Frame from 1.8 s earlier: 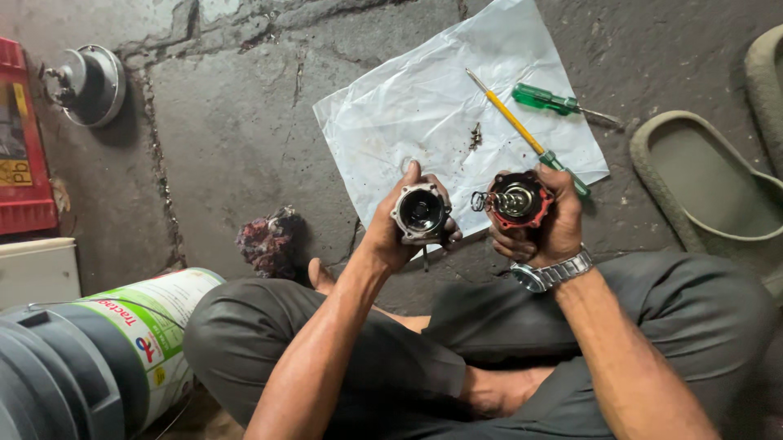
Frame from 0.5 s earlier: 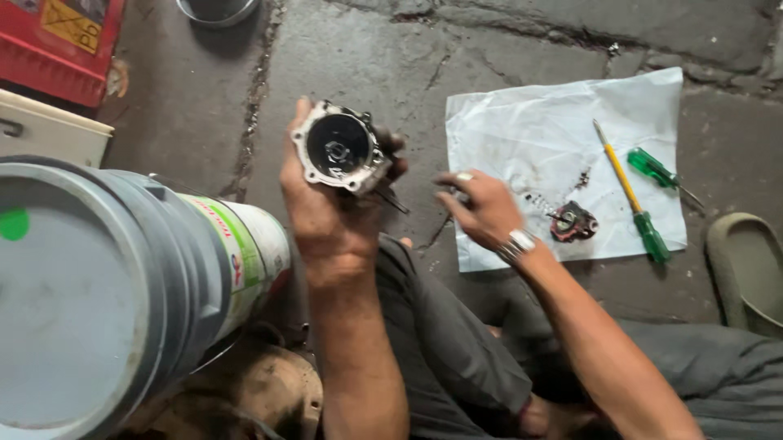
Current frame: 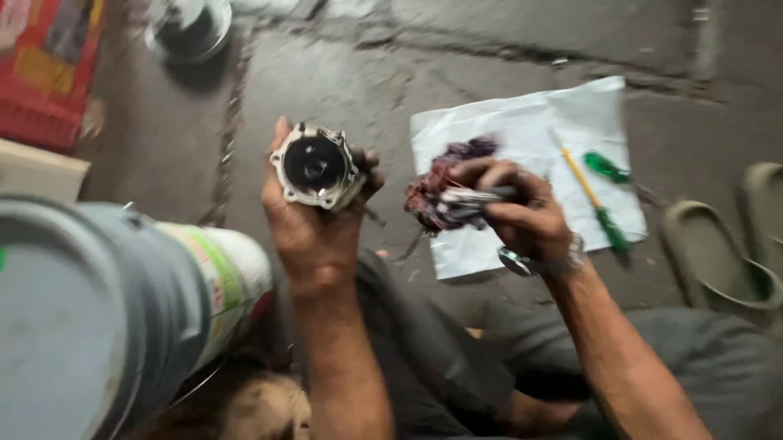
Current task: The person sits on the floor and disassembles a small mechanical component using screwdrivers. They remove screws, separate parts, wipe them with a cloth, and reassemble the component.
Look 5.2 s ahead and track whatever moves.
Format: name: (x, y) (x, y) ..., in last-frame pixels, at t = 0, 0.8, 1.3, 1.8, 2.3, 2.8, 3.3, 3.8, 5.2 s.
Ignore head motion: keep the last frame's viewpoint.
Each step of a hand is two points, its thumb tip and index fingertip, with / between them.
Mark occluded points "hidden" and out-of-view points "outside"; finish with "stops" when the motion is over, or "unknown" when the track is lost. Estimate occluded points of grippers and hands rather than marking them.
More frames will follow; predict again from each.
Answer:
silver metal housing with lever: (318, 167) (468, 341) (396, 238) (544, 288) (512, 278) (515, 287) (510, 288) (512, 263) (509, 272)
purple and orange thread rag: (450, 189) (485, 305) (389, 213) (375, 220) stops
maroon and grey thread rag: hidden outside outside (614, 318) (576, 307) (666, 271) (546, 282) (728, 305) (548, 267)
left hand: (271, 136)/(321, 138) (522, 328)/(518, 315) (437, 216)/(448, 176) (531, 252)/(523, 250) (516, 231)/(509, 259) (520, 253)/(532, 271) (516, 237)/(523, 256) (501, 218)/(530, 242) (507, 224)/(515, 247)
right hand: (485, 216)/(482, 202) outside outside (598, 297)/(570, 283) (555, 323)/(543, 306) (641, 285)/(627, 260) (552, 300)/(537, 277) outside/(712, 260) (560, 292)/(528, 265)

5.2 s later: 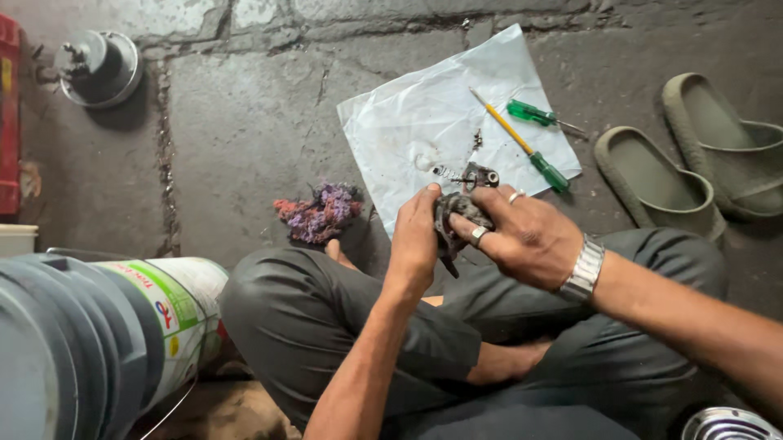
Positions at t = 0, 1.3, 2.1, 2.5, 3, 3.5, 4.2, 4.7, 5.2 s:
silver metal housing with lever: (445, 231) (375, 189) (434, 204) (416, 202) (448, 218) (441, 219) (457, 224) (431, 204) (441, 206)
dark pump body with red diaphragm and rod: (480, 178) (475, 182) (494, 206) (501, 194) (508, 190) (508, 193) (507, 210) (528, 202) (493, 220)
metal coil spring: (443, 172) (446, 171) (458, 205) (464, 196) (473, 191) (469, 191) (482, 207) (506, 193) (462, 214)
maroon and grey thread rag: (465, 215) (532, 182) stops
left hand: (432, 186)/(447, 206) (339, 170)/(367, 178) (411, 167)/(431, 186) (387, 159)/(419, 173) (450, 181)/(457, 187) (444, 183)/(447, 188) (474, 198)/(465, 202) (397, 158)/(440, 170) (411, 162)/(447, 184)
right hand: (488, 237)/(453, 218) (457, 200)/(475, 147) (469, 246)/(481, 172) (488, 236)/(490, 159) (498, 225)/(497, 160) (498, 232)/(499, 159) (493, 245)/(492, 180) (550, 228)/(522, 172) (455, 251)/(479, 180)

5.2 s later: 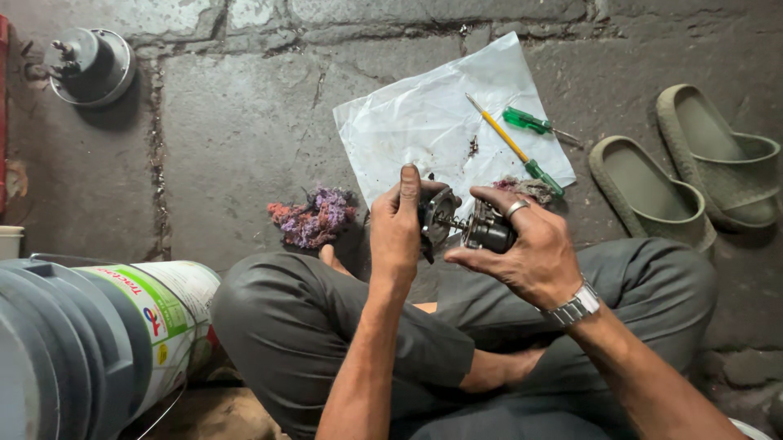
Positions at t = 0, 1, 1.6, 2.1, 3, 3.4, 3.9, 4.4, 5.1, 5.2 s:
silver metal housing with lever: (437, 214) (439, 222) (422, 256) (398, 246) (394, 238) (396, 238) (396, 235) stops
dark pump body with red diaphragm and rod: (488, 230) (466, 228) (425, 261) (409, 242) (399, 234) (396, 233) (401, 232) (373, 229) (381, 223) (390, 222)
left hand: (407, 170)/(443, 192) (418, 178)/(436, 205) (394, 210)/(412, 228) (364, 208)/(394, 230) (360, 205)/(392, 229) (362, 204)/(393, 226) (362, 204)/(393, 228) (356, 206)/(400, 225) (339, 207)/(386, 196) (341, 207)/(387, 197)
right hand: (450, 260)/(475, 190) (432, 268)/(467, 178) (413, 240)/(421, 202) (404, 207)/(404, 211) (391, 208)/(392, 206) (390, 211)/(390, 207) (393, 204)/(391, 205) (365, 227)/(356, 208) (372, 237)/(363, 191) (380, 238)/(368, 189)

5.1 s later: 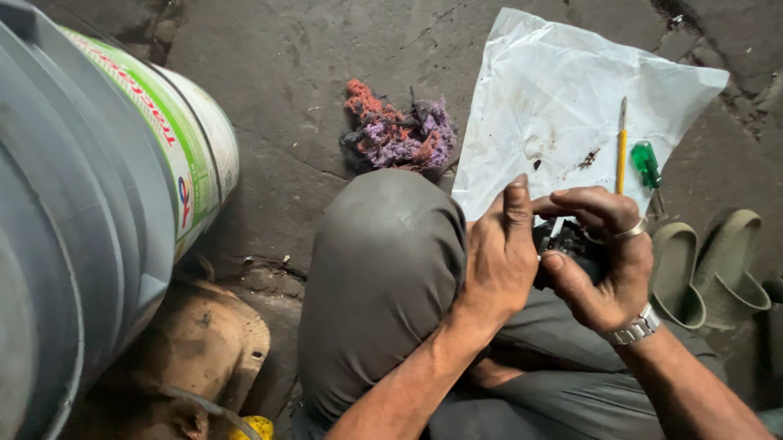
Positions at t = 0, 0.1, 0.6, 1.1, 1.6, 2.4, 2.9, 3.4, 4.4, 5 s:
silver metal housing with lever: (542, 244) (542, 244) (539, 240) (540, 243) (535, 248) (529, 263) (525, 255) (555, 264) (518, 256) (539, 262)
dark pump body with red diaphragm and rod: (575, 249) (574, 247) (571, 246) (574, 248) (579, 248) (550, 259) (543, 257) (592, 272) (548, 257) (575, 269)
left hand: (518, 187)/(533, 184) (519, 186)/(532, 185) (515, 181)/(535, 185) (519, 191)/(519, 171) (503, 207)/(522, 181) (506, 206)/(521, 191) (506, 203)/(523, 193) (561, 218)/(578, 229) (500, 200)/(503, 188) (523, 200)/(541, 231)
right hand: (547, 255)/(569, 191) (546, 255)/(560, 185) (564, 235)/(559, 172) (561, 232)/(559, 194) (562, 235)/(581, 210) (537, 235)/(535, 217) (537, 224)/(528, 212) (609, 236)/(586, 234) (531, 241)/(529, 234) (569, 244)/(560, 239)

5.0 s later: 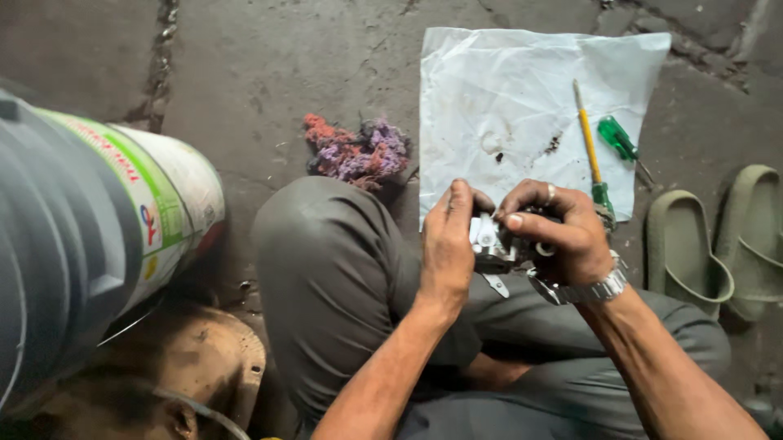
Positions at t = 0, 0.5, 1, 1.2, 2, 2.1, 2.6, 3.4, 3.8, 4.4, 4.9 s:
silver metal housing with lever: (487, 242) (480, 240) (477, 243) (476, 243) (470, 246) (470, 248) (468, 246) (484, 238) (497, 243) (477, 200) (449, 171)
dark pump body with red diaphragm and rod: (529, 244) (520, 246) (517, 252) (518, 254) (513, 253) (511, 254) (510, 252) (535, 247) (545, 249) (547, 241) (565, 221)
metal coil spring: hidden hidden hidden hidden hidden hidden hidden hidden hidden (511, 222) (555, 214)
left hand: (456, 186)/(487, 213) (438, 179)/(473, 208) (437, 179)/(464, 203) (449, 178)/(477, 194) (441, 182)/(466, 213) (443, 185)/(464, 214) (455, 193)/(472, 217) (471, 190)/(501, 206) (529, 234)/(525, 218) (514, 212)/(499, 182) (471, 181)/(451, 141)
right hand: (516, 221)/(510, 219) (510, 219)/(505, 217) (511, 223)/(504, 223) (512, 225)/(503, 225) (541, 211)/(499, 229) (544, 214)/(500, 227) (539, 221)/(496, 231) (562, 214)/(525, 215) (562, 214)/(527, 216) (547, 229)/(536, 210) (598, 207)/(562, 199)

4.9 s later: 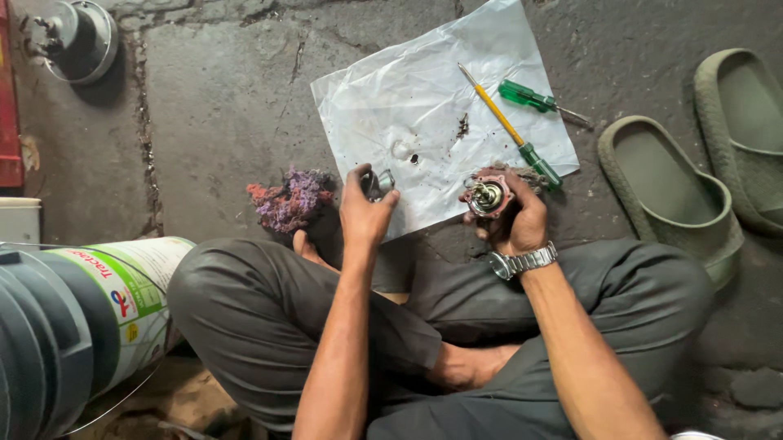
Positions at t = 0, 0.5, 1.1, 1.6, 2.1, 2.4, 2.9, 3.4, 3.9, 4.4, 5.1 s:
silver metal housing with lever: (378, 187) (388, 194) (399, 202) stops
dark pump body with red diaphragm and rod: (489, 196) (476, 212) (485, 200) (425, 208) (414, 186) (424, 210) (403, 207) (417, 206) (448, 211) hidden hidden
metal coil spring: (480, 192) (456, 204) (394, 171) (401, 146) stops
maroon and grey thread rag: (524, 180) (524, 180) (524, 180) (524, 180) (508, 200) (455, 188) (404, 287) (401, 346) (398, 321) (392, 234) (444, 263)
left hand: (394, 190)/(363, 163) (430, 187)/(432, 170) (405, 175)/(394, 157) (409, 182)/(437, 166) (374, 165)/(415, 156) (372, 168)/(436, 173) (344, 174)/(412, 185) (361, 173)/(437, 186) (415, 170)/(464, 201) (393, 187)/(432, 214) (425, 203)/(449, 247)
right hand: (513, 171)/(480, 176) (491, 191)/(470, 191) (505, 181)/(483, 181) (447, 199)/(446, 170) (507, 202)/(519, 189) (444, 205)/(443, 172) (422, 305)/(415, 281) (418, 330)/(397, 312) (434, 308)/(414, 307) (421, 266)/(385, 225) (443, 266)/(438, 239)

